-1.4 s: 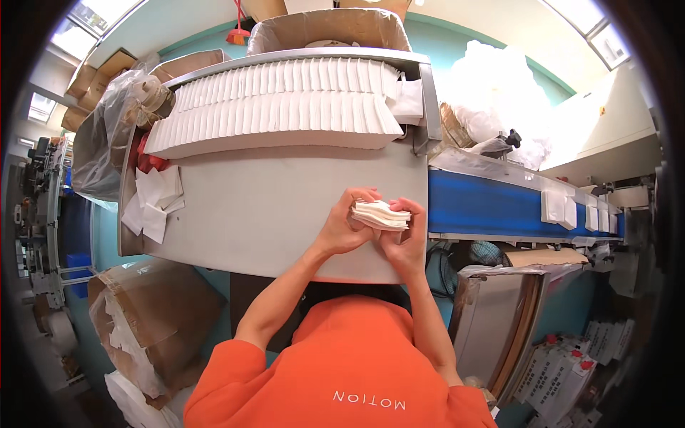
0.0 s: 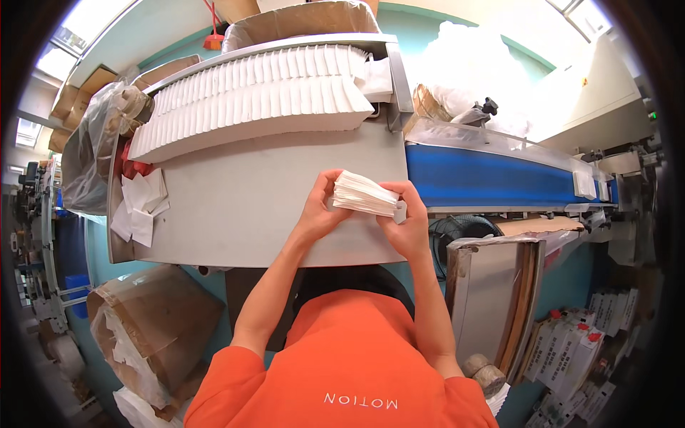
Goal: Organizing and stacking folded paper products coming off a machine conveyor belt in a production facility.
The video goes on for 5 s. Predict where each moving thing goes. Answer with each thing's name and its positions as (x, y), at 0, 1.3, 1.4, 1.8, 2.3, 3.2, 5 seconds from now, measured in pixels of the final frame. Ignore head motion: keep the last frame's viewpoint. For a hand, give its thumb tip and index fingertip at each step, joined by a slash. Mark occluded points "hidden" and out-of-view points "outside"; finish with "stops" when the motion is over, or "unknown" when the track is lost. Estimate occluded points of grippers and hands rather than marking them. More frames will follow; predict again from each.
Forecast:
small stack of white folded napkins: (366, 196) (365, 179) (364, 194) (358, 182) (444, 163) (522, 157) (522, 157)
short row of white folded napkins: (321, 105) (321, 105) (321, 105) (321, 105) (321, 105) (315, 104) (336, 183)
left hand: (356, 206)/(347, 176) (361, 205)/(350, 162) (359, 208)/(358, 168) (358, 195)/(351, 177) (359, 188)/(358, 181) (287, 119)/(264, 106) (300, 184)/(272, 166)
right hand: (379, 210)/(385, 185) (371, 200)/(386, 175) (369, 207)/(393, 172) (367, 192)/(369, 176) (446, 161)/(466, 158) (341, 103)/(357, 106) (414, 176)/(408, 180)

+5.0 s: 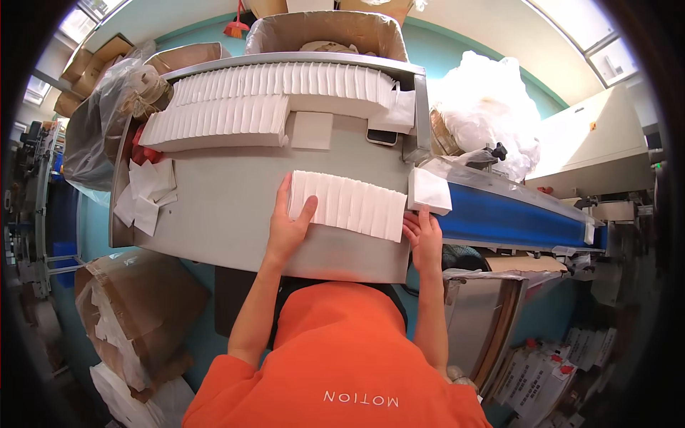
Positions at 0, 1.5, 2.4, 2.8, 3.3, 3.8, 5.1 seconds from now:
short row of white folded napkins: (348, 204) (367, 205) (376, 203) (381, 199) (367, 204) (388, 202) (383, 215)
small stack of white folded napkins: (429, 190) (595, 235) (595, 235) (595, 235) (595, 235) hidden hidden
small stack of white folded napkins: hidden (456, 202) (456, 202) (551, 230) (553, 223) (587, 221) hidden
left hand: (315, 201)/(289, 177) (384, 228)/(358, 182) (389, 232)/(384, 187) (374, 220)/(374, 179) (358, 225)/(357, 182) (389, 220)/(373, 181) (388, 230)/(358, 191)
right hand: (420, 207)/(413, 208) (401, 214)/(393, 211) (387, 222)/(390, 207) (555, 227)/(544, 234) (567, 218)/(562, 225) (451, 227)/(440, 222) (398, 227)/(391, 225)

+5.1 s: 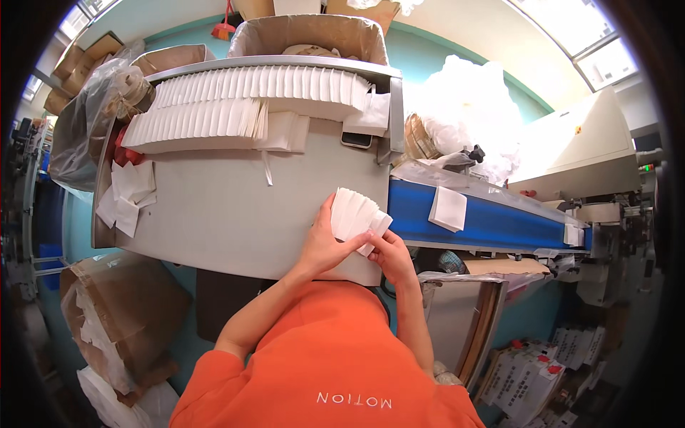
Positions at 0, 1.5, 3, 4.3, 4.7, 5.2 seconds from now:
small stack of white folded napkins: hidden (408, 207) (498, 204) hidden hidden hidden
loose stack of white folded napkins: (284, 131) (284, 131) (278, 125) (305, 170) (302, 183) (257, 184)
left hand: (361, 233)/(331, 194) (302, 184)/(291, 172) (257, 131)/(263, 119) (227, 190)/(233, 187) (267, 213)/(262, 211) (220, 208)/(215, 208)
right hand: (372, 230)/(366, 228) (411, 220)/(395, 222) (280, 122)/(292, 122) (324, 185)/(311, 184) (317, 189)/(301, 177) (270, 182)/(258, 178)

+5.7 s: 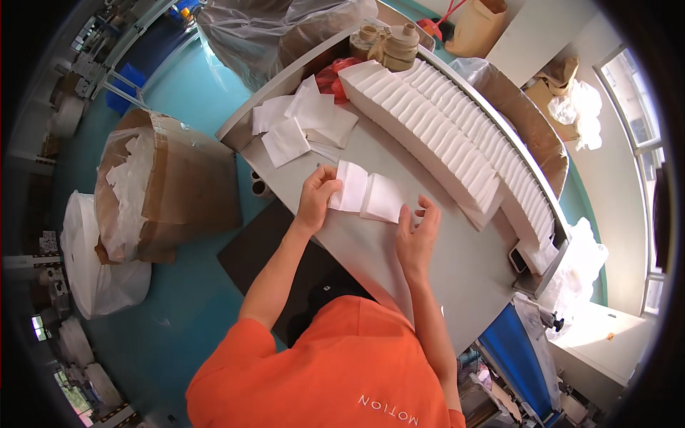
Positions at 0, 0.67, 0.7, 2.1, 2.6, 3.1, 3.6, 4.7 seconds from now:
loose stack of white folded napkins: (385, 199) (370, 204) (370, 204) (415, 224) (430, 252) (427, 256) (496, 303) (529, 411)
single white folded napkin: (349, 186) (293, 134) (293, 136) (286, 132) (286, 132) (286, 132) (286, 132) hidden
left hand: (334, 183)/(334, 181) (297, 155)/(281, 132) (295, 154)/(285, 131) (394, 225)/(388, 198) (407, 251)/(413, 220) (404, 260)/(414, 236) (442, 295)/(462, 279) (470, 358)/(483, 361)
right hand: (403, 208)/(416, 199) (344, 147)/(341, 140) (345, 148)/(341, 140) (410, 226)/(427, 222) (411, 258)/(448, 238) (407, 261)/(423, 248) (487, 310)/(490, 303) (439, 409)/(440, 409)

